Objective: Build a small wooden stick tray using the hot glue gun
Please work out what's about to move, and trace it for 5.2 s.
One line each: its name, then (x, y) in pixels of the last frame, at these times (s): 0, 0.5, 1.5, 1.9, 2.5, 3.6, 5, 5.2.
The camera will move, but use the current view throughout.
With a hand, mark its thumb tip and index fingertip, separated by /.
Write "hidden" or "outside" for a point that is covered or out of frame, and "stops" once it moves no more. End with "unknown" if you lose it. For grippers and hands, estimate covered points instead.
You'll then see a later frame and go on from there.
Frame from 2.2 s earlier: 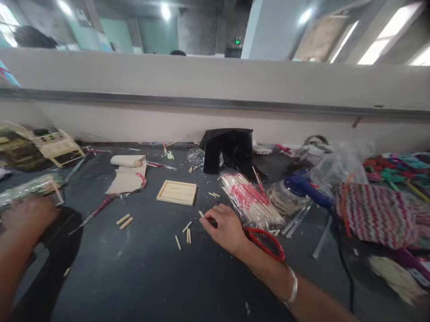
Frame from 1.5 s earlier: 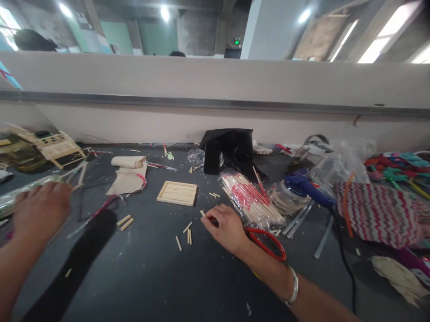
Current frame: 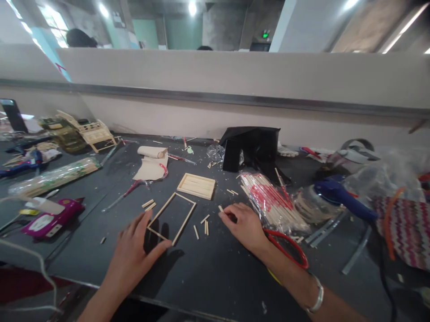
rectangular wooden stick frame: (172, 218) (172, 225) (175, 221) (177, 218) (177, 217) (174, 224) hidden (61, 179)
left hand: (164, 237)/(155, 213) (161, 246)/(148, 208) (158, 235)/(152, 205) (159, 235)/(156, 221) (154, 236)/(152, 220) (169, 205)/(172, 210) unknown
right hand: (222, 213)/(225, 219) (219, 219)/(223, 223) (210, 232)/(205, 226) (208, 237)/(203, 228) (206, 241)/(201, 231) (211, 230)/(204, 228) stops

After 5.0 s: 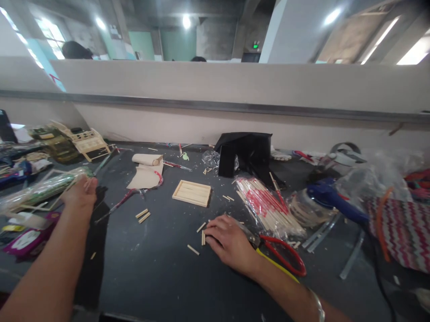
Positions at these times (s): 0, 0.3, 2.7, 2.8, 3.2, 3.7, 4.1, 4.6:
short wooden stick: hidden hidden (213, 224) (213, 224) (211, 226) (213, 229) (218, 218) (218, 213)
short wooden stick: (201, 227) (201, 227) (201, 227) (201, 227) (201, 227) (205, 228) (211, 218) (216, 214)
right hand: (207, 237)/(203, 237) (207, 237)/(203, 239) (218, 221)/(215, 223) (219, 221)/(216, 224) (215, 228)/(217, 230) (217, 230)/(219, 234) (221, 221)/(219, 223) (219, 218)/(219, 220)

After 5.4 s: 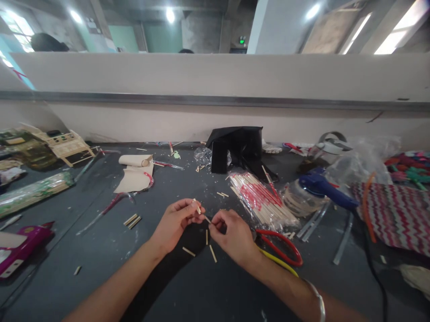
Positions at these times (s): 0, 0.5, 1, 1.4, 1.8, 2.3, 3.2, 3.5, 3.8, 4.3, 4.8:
short wooden stick: (198, 207) (204, 223) (208, 223) (209, 221) (208, 221) (209, 221) (207, 220) (208, 218) (209, 221) (207, 222) (207, 224)
short wooden stick: (196, 206) (202, 223) (206, 223) (207, 221) (205, 221) (207, 221) (205, 220) (206, 218) (207, 221) (205, 222) (205, 224)
left hand: (199, 205)/(200, 207) (207, 220)/(206, 221) (207, 219)/(212, 223) (209, 218)/(214, 220) (210, 218)/(213, 219) (208, 218)/(218, 219) (208, 218)/(215, 220) (208, 218)/(217, 216) (209, 219)/(217, 219) (208, 220)/(217, 221) (208, 224)/(216, 226)
right hand: (214, 224)/(214, 227) (207, 235)/(205, 208) (206, 232)/(205, 214) (208, 229)/(206, 213) (207, 228)/(205, 213) (209, 229)/(208, 213) (206, 227)/(204, 211) (207, 226)/(206, 210) (207, 229)/(207, 212) (207, 231)/(205, 213) (206, 234)/(204, 215)

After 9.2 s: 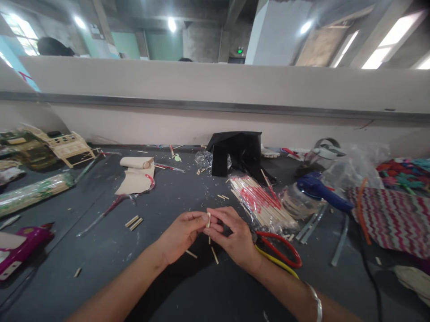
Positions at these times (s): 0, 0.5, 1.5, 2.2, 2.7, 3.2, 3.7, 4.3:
blue hot glue gun: (321, 189) (321, 189) (316, 189) (278, 198) (240, 206) (233, 213) stops
short wooden stick: (210, 220) (210, 221) (198, 209) (201, 209) (202, 210) (206, 212) stops
short wooden stick: (208, 220) (208, 221) (196, 209) (199, 209) (200, 210) (204, 212) stops
left hand: (211, 217)/(220, 220) (212, 219)/(220, 222) (200, 205)/(204, 208) (199, 213)/(208, 208) (200, 224)/(209, 208) (203, 226)/(211, 210) (204, 223)/(211, 209) (207, 223)/(211, 212)
right hand: (207, 228)/(205, 211) (207, 229)/(206, 213) (305, 195)/(315, 180) unknown

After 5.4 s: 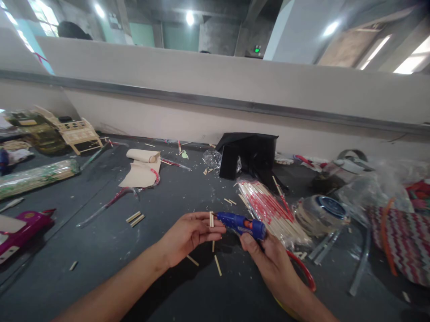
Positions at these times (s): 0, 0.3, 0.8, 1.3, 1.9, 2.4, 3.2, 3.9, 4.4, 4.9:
blue hot glue gun: (243, 225) (243, 225) (242, 227) (242, 228) (241, 229) (241, 230) (241, 231) (246, 225) (310, 202) (330, 201)
left hand: (212, 231)/(219, 218) (212, 230)/(219, 217) (211, 229)/(218, 215) (209, 230)/(217, 215) (208, 230)/(217, 215) (206, 229)/(216, 214) (205, 228)/(214, 212) (208, 231)/(217, 216) (205, 229)/(217, 215) (204, 223)/(216, 212)
right hand: (243, 236)/(239, 238) (243, 235)/(235, 232) (243, 237)/(236, 233) (242, 239)/(236, 229) (242, 239)/(234, 229) (241, 241)/(234, 228) (242, 242)/(235, 233) (246, 237)/(239, 229) (299, 209)/(313, 185) (320, 204)/(330, 190)

